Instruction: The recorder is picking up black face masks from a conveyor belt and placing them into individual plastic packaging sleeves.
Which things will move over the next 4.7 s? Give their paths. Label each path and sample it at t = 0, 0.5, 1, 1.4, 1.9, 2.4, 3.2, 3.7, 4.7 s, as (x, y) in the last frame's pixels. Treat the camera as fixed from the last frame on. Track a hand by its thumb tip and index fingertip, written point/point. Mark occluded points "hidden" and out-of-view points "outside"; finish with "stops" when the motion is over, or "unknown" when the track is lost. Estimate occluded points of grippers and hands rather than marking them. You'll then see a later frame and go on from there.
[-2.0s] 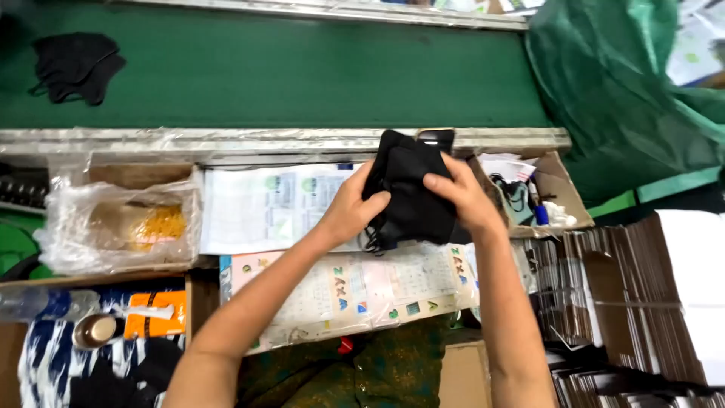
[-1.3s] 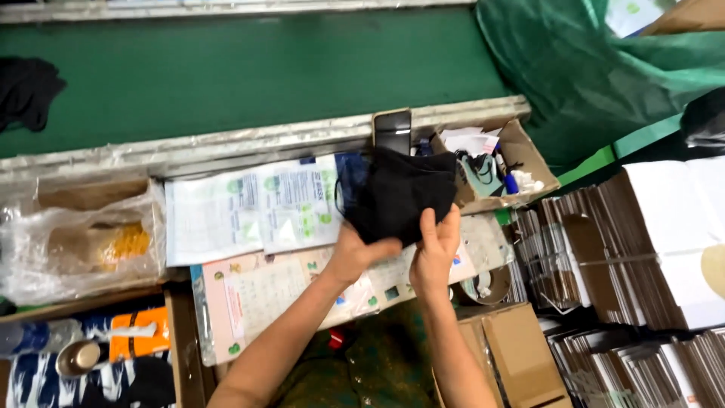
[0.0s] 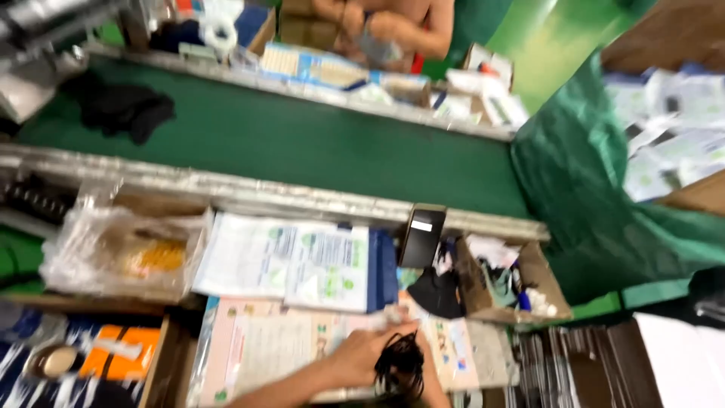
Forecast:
stack of black face masks: (399, 363) (478, 335) (461, 326) (440, 308) (429, 279) (459, 286) hidden hidden hidden
white and blue plastic mask sleeve: (338, 267) (338, 267) (330, 266) (327, 265) (365, 242) (420, 302) (421, 305) (442, 317) (395, 288)
left hand: (400, 376)/(411, 316) (349, 248)/(351, 248) (376, 266)/(361, 252) (361, 262)/(357, 261) (383, 250)/(389, 235) (424, 277)/(425, 232) (451, 297)/(454, 276) (446, 305)/(450, 295) (407, 252)/(411, 218)
right hand: (398, 335)/(400, 314) (455, 343)/(469, 331) (444, 333)/(465, 315) (425, 323)/(444, 304) (411, 282)/(432, 273) (446, 312)/(452, 305) (453, 308)/(448, 298) (467, 313)/(470, 302) (443, 279)/(439, 278)

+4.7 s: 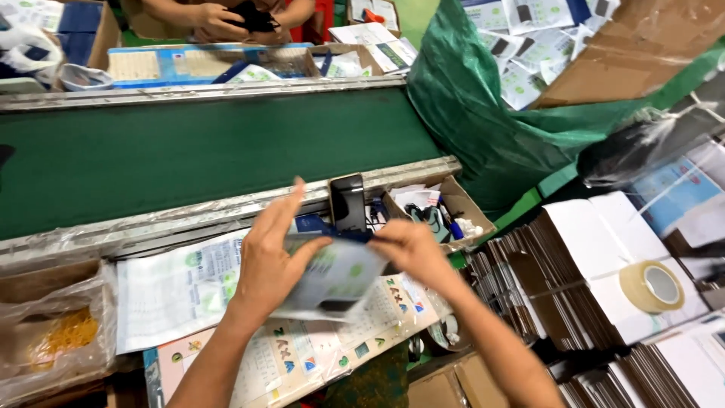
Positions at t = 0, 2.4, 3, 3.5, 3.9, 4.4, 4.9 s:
stack of black face masks: hidden outside (78, 152) (281, 244) (341, 277) (378, 260) (355, 318)
left hand: (323, 239)/(315, 204) (223, 223)/(215, 192) (103, 179)/(75, 152) (289, 245)/(293, 223) (320, 279)/(321, 242) (363, 322)/(351, 279) (359, 341)/(340, 286)
right hand: (375, 246)/(371, 247) (394, 262)/(410, 291) (373, 263)/(354, 272) (332, 214)/(315, 193) (375, 276)/(377, 239) (403, 266)/(413, 247) (366, 341)/(372, 289)

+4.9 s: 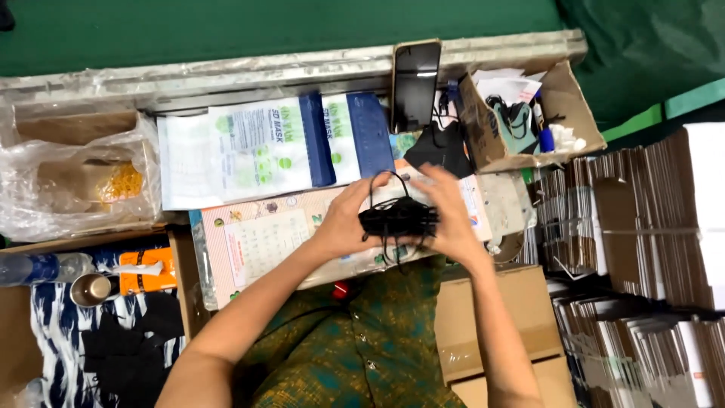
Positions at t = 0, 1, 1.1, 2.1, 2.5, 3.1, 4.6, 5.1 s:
stack of black face masks: (399, 219) (394, 239) (394, 256) (382, 157) (359, 173) (440, 202) hidden hidden
white and blue plastic mask sleeve: (272, 145) (272, 145) (272, 145) (285, 136) (316, 142) (389, 201) outside outside
left hand: (395, 234)/(385, 171) (397, 250)/(425, 220) (395, 254)/(436, 235) (325, 133)/(328, 129) (366, 146)/(364, 85) (427, 191)/(433, 143) (364, 111)/(340, 49) (438, 238)/(424, 236)
right hand: (402, 234)/(422, 182) (388, 234)/(395, 183) (382, 242)/(400, 183) (386, 167)/(396, 150) (389, 162)/(396, 137) (440, 186)/(437, 161) outside (495, 139)/(472, 164)

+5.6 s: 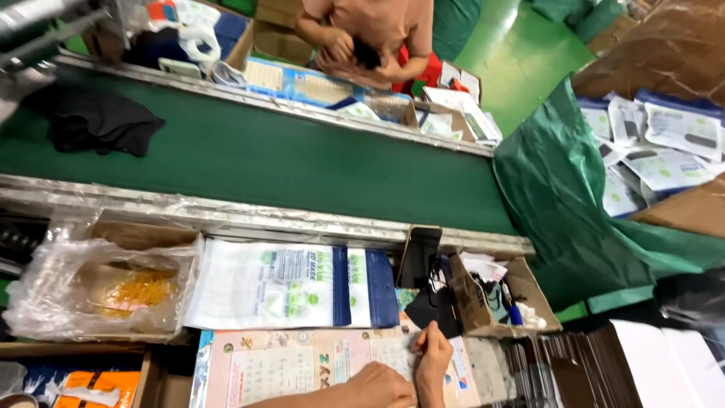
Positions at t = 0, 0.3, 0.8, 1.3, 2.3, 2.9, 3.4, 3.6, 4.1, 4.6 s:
stack of black face masks: (102, 122) (102, 122) (102, 122) (102, 122) (102, 122) (312, 162) (517, 309) (615, 407) (487, 309) (436, 357)
left hand: (408, 400)/(396, 399) (408, 395)/(396, 393) (401, 390)/(389, 390) (346, 275)/(346, 262) (246, 177)/(230, 115) (284, 177)/(287, 164) (393, 280)/(389, 246) (376, 300)/(375, 274) (421, 343)/(407, 301) (400, 384)/(391, 314)
right hand: (434, 324)/(421, 342) (427, 317)/(415, 336) (417, 317)/(406, 337) (427, 334)/(416, 353) (423, 336)/(412, 358) (430, 322)/(429, 308) (447, 310)/(454, 273) (489, 329)/(497, 301) (438, 336)/(471, 314) (405, 385)/(420, 363)

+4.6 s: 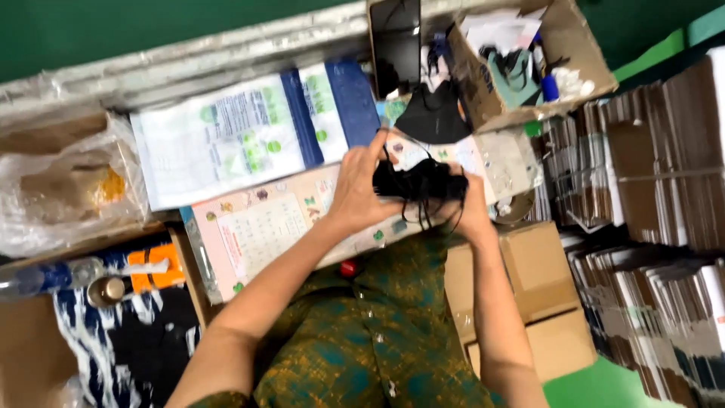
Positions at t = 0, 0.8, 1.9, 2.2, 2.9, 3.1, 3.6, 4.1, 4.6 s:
stack of black face masks: (419, 184) (394, 217) (393, 163) (400, 167) (356, 165) hidden hidden hidden hidden
white and blue plastic mask sleeve: (258, 130) (258, 130) (284, 129) (292, 134) (324, 112) (386, 179) (372, 170) (404, 204) (366, 188)
left hand: (410, 199)/(383, 127) (402, 207)/(438, 161) (341, 128)/(324, 109) (335, 126)/(334, 121) (386, 137)/(392, 96) (410, 165)/(399, 126) (411, 173)/(414, 133) (439, 185)/(447, 183) (368, 145)/(362, 135)
right hand: (421, 195)/(437, 170) (412, 188)/(425, 135) (402, 151)/(423, 119) (404, 158)/(419, 128) (412, 149)/(411, 134) (435, 162)/(441, 152) (432, 163)/(425, 151) (466, 166)/(467, 170) (430, 161)/(442, 162)

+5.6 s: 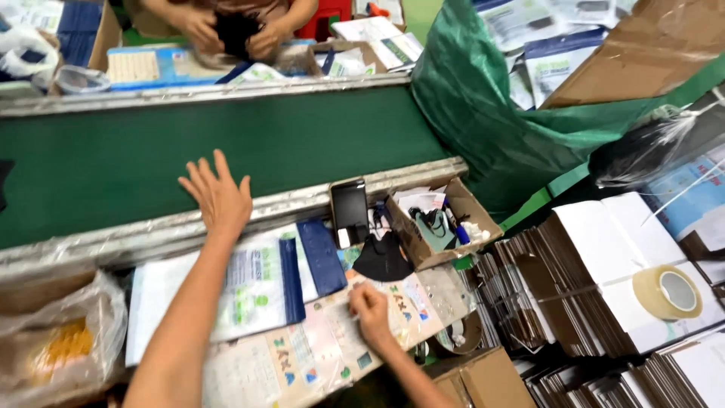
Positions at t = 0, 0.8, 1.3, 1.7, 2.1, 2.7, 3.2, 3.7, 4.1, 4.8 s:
stack of black face masks: outside outside outside outside outside (40, 173) (215, 234) (476, 354) (365, 289) (362, 347)
left hand: (246, 180)/(218, 150) (251, 180)/(218, 158) (251, 178)/(219, 156) (244, 181)/(219, 159) (242, 184)/(219, 166) (112, 178)/(70, 146) (266, 231)/(272, 215) (288, 291)/(298, 260) (382, 331)/(370, 301) (365, 359)/(357, 317)
right hand: (355, 291)/(356, 305) (351, 300)/(356, 315) (348, 298)/(355, 312) (352, 298)/(358, 312) (362, 296)/(366, 311) (368, 296)/(371, 313) (374, 223)/(381, 179) (439, 308)/(440, 272) (381, 302)/(393, 277) (374, 356)/(370, 317)

